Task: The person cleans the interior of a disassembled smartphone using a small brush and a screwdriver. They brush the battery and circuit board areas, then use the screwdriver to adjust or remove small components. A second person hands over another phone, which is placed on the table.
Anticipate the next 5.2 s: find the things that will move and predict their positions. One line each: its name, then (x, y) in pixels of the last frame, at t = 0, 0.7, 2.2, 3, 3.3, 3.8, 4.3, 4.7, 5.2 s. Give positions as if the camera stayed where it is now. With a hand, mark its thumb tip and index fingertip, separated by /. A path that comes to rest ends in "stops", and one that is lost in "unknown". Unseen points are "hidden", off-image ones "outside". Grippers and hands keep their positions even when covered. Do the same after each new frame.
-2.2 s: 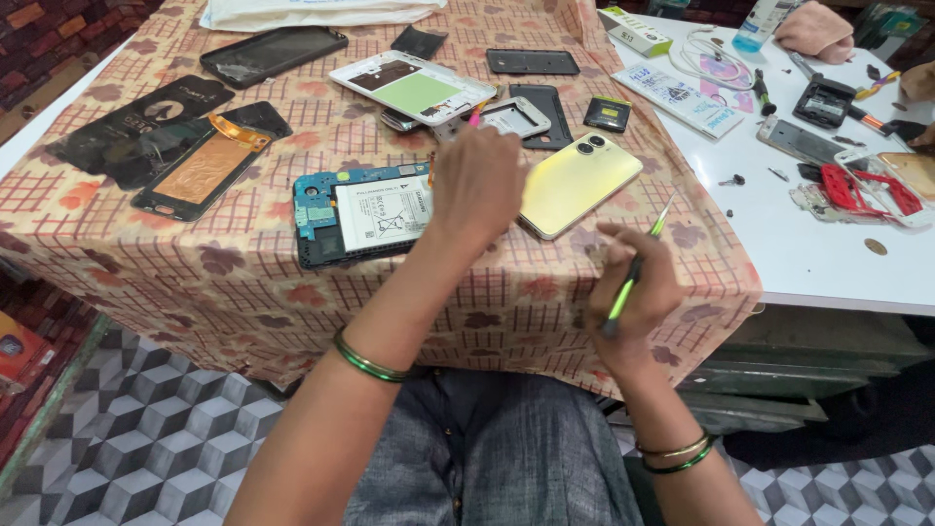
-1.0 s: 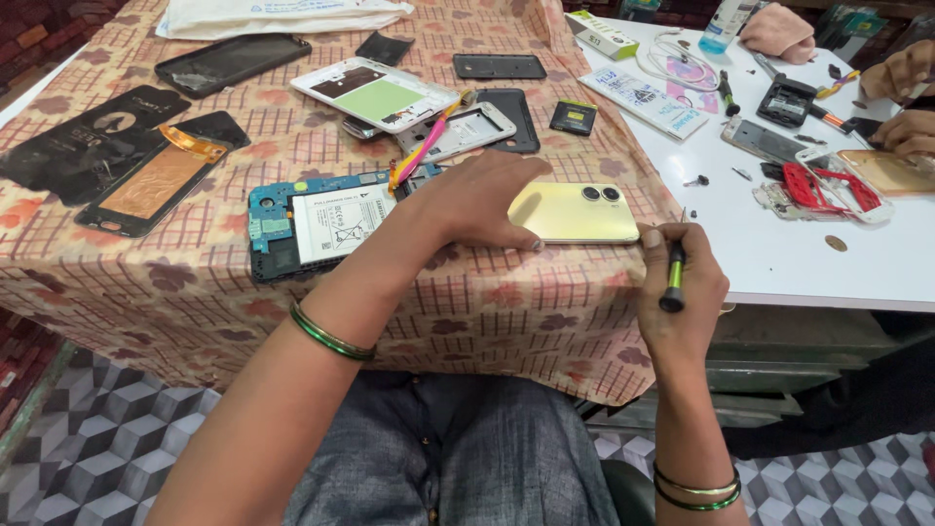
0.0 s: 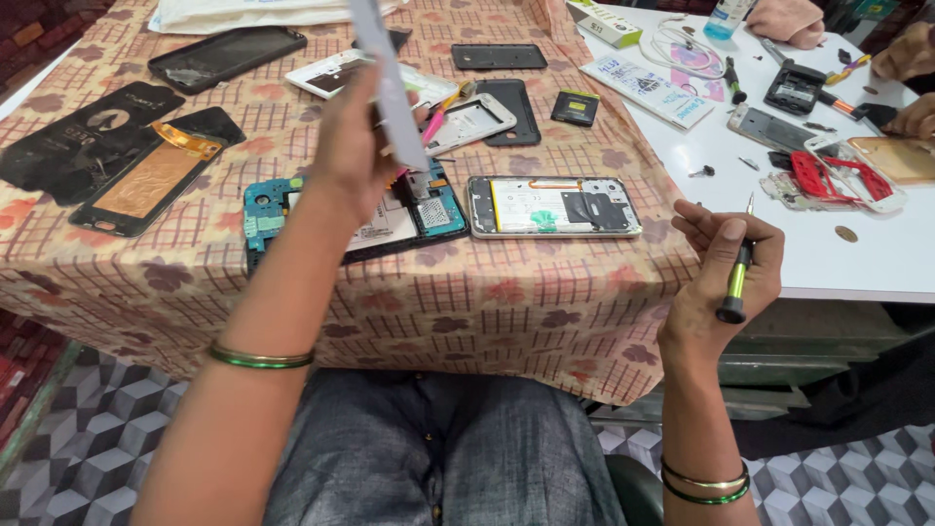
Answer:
green and black screwdriver: (739, 270) (729, 273) (704, 222) (669, 108) (671, 208) (635, 240) (653, 260) (643, 261) (615, 281)
phone back cover, yellow with grey inside: (389, 80) (360, 144) (351, 153) (351, 153) (351, 153) (351, 153) (351, 153) (351, 153) (368, 126)
smartphone body with white battery: (554, 206) (554, 206) (572, 204) (548, 156) (535, 146) (531, 187) (536, 216) (536, 203) (536, 203)
left hand: (376, 71)/(397, 77) (356, 144)/(323, 142) (512, 245)/(529, 122) (496, 142)/(502, 138) (496, 157)/(501, 157) (500, 197)/(500, 199) (522, 215)/(491, 209) (445, 171)/(414, 161) (391, 185)/(327, 136)
right hand: (740, 217)/(720, 224) (725, 220)/(708, 225) (640, 205)/(665, 190) (613, 88)/(641, 78) (641, 155)/(613, 167) (577, 225)/(582, 187) (633, 205)/(597, 210) (587, 249)/(612, 246) (568, 267)/(601, 256)

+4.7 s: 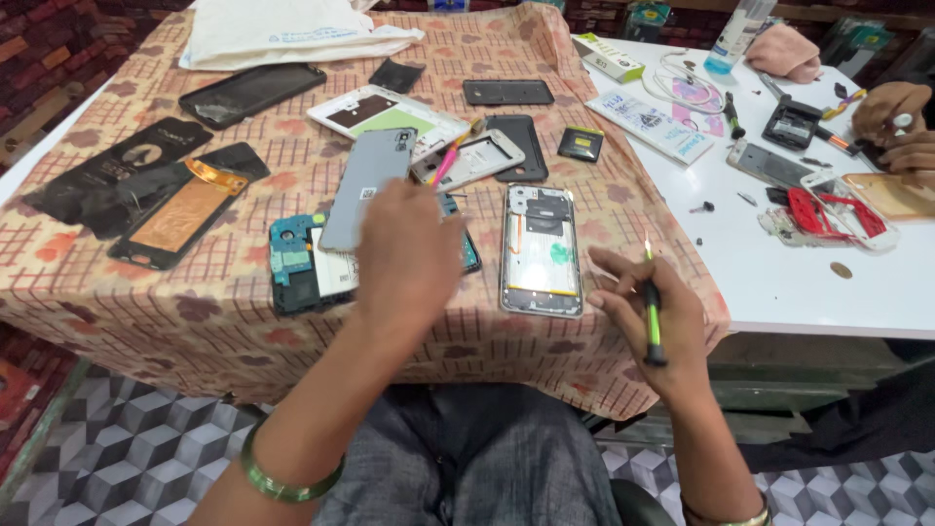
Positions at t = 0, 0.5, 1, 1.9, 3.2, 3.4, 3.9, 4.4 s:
green and black screwdriver: (652, 307) (624, 323) (619, 324) (617, 333) (596, 283) (603, 284) (711, 253) (693, 219)
phone back cover, yellow with grey inside: (368, 190) (390, 173) (361, 174) (450, 158) (504, 169) stops
smartphone body with white battery: (541, 250) (541, 250) (541, 250) (541, 250) (578, 213) (584, 208) (578, 204) (578, 204)
left hand: (462, 219)/(434, 209) (411, 228)/(352, 183) (404, 233)/(324, 171) (478, 211)/(422, 156) (499, 241)/(486, 213) (500, 236)/(485, 208) (537, 266)/(513, 243) (569, 306)/(549, 267)
right hand: (598, 294)/(621, 291) (579, 308)/(610, 299) (571, 308)/(603, 306) (566, 319)/(601, 302) (546, 268)/(607, 239) (550, 275)/(598, 269) (763, 260)/(710, 229) (646, 235)/(647, 225)

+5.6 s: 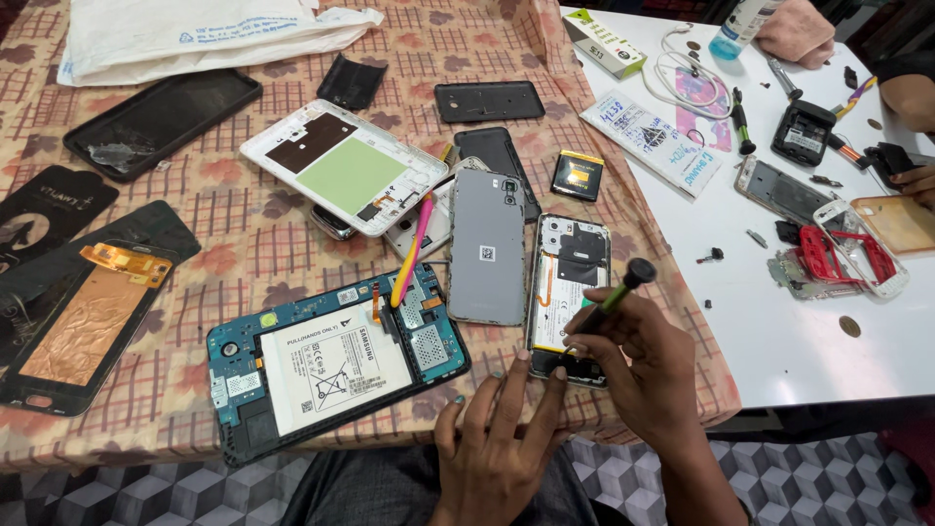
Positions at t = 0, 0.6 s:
left hand: (565, 422)/(554, 373) (553, 395)/(548, 345)

